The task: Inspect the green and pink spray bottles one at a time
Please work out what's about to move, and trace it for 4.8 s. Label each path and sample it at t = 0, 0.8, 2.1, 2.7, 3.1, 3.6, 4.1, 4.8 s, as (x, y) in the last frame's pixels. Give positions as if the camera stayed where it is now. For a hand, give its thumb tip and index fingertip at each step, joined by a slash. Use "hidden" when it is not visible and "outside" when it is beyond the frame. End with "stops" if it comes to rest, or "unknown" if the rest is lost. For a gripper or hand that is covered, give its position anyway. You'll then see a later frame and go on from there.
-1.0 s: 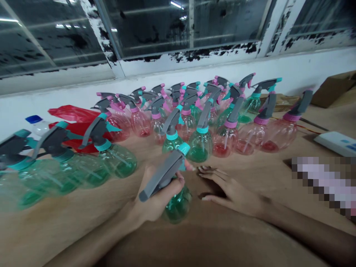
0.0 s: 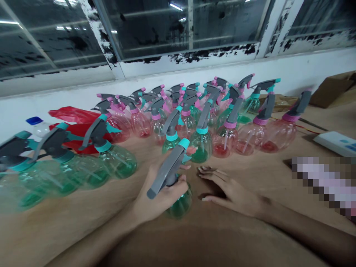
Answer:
left hand: (184, 178)/(196, 152) (184, 180)/(192, 158) (181, 178)/(188, 175) (183, 169)/(186, 175) (183, 168)/(187, 176) (183, 169)/(186, 175) (184, 169)/(187, 175) (185, 168)/(189, 174)

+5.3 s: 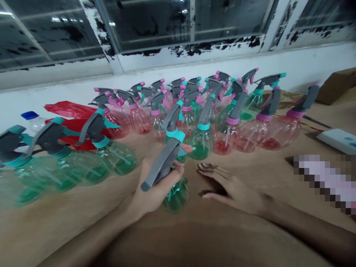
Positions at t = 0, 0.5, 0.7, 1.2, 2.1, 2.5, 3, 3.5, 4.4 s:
green spray bottle with grey and teal trigger: (172, 176) (173, 177) (173, 177) (173, 178) (173, 178) (172, 182) (174, 177) (174, 177) (161, 184)
left hand: (179, 167)/(186, 168) (180, 165)/(183, 172) (181, 165)/(182, 171) (181, 165)/(183, 171) (182, 165)/(185, 173) (180, 174)/(187, 169) (181, 164)/(187, 166) (183, 165)/(187, 172) (174, 166)/(175, 145)

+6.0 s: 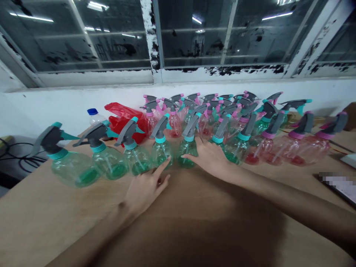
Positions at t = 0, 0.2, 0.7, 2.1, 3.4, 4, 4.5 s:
green spray bottle with grey and teal trigger: (218, 142) (218, 142) (218, 142) (241, 183) (244, 175) stops
left hand: (166, 176)/(168, 160) (159, 167)/(159, 158) (190, 166)/(191, 161) (247, 168)/(254, 156) (245, 166)/(251, 164) (247, 164)/(253, 161) (246, 163)/(254, 159)
right hand: (184, 153)/(194, 140) (184, 155)/(193, 138) (228, 157)/(228, 149) (246, 207)/(237, 170) (247, 197)/(235, 172) stops

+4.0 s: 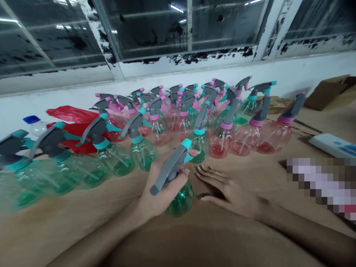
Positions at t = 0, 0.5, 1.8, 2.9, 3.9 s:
left hand: (186, 170)/(193, 166) (186, 169)/(195, 163) (183, 172)/(194, 169) (184, 166)/(188, 169) (184, 166)/(185, 170)

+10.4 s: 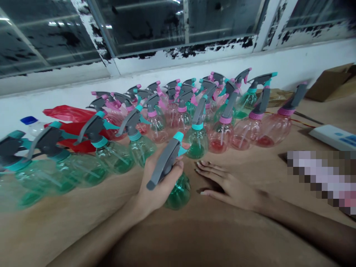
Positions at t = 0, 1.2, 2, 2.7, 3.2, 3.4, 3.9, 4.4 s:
green spray bottle with grey and teal trigger: hidden (172, 178) (171, 148) (168, 137) stops
green spray bottle with grey and teal trigger: (196, 134) (196, 134) (196, 134) (196, 134) (195, 134) (195, 136) (207, 162) (207, 184)
right hand: (205, 195)/(196, 169) (163, 201)/(179, 165) (165, 160)/(179, 140) (182, 153)/(189, 141) (189, 144)/(201, 125) (189, 147)/(200, 131) (200, 176)/(212, 155) (192, 214)/(208, 181)

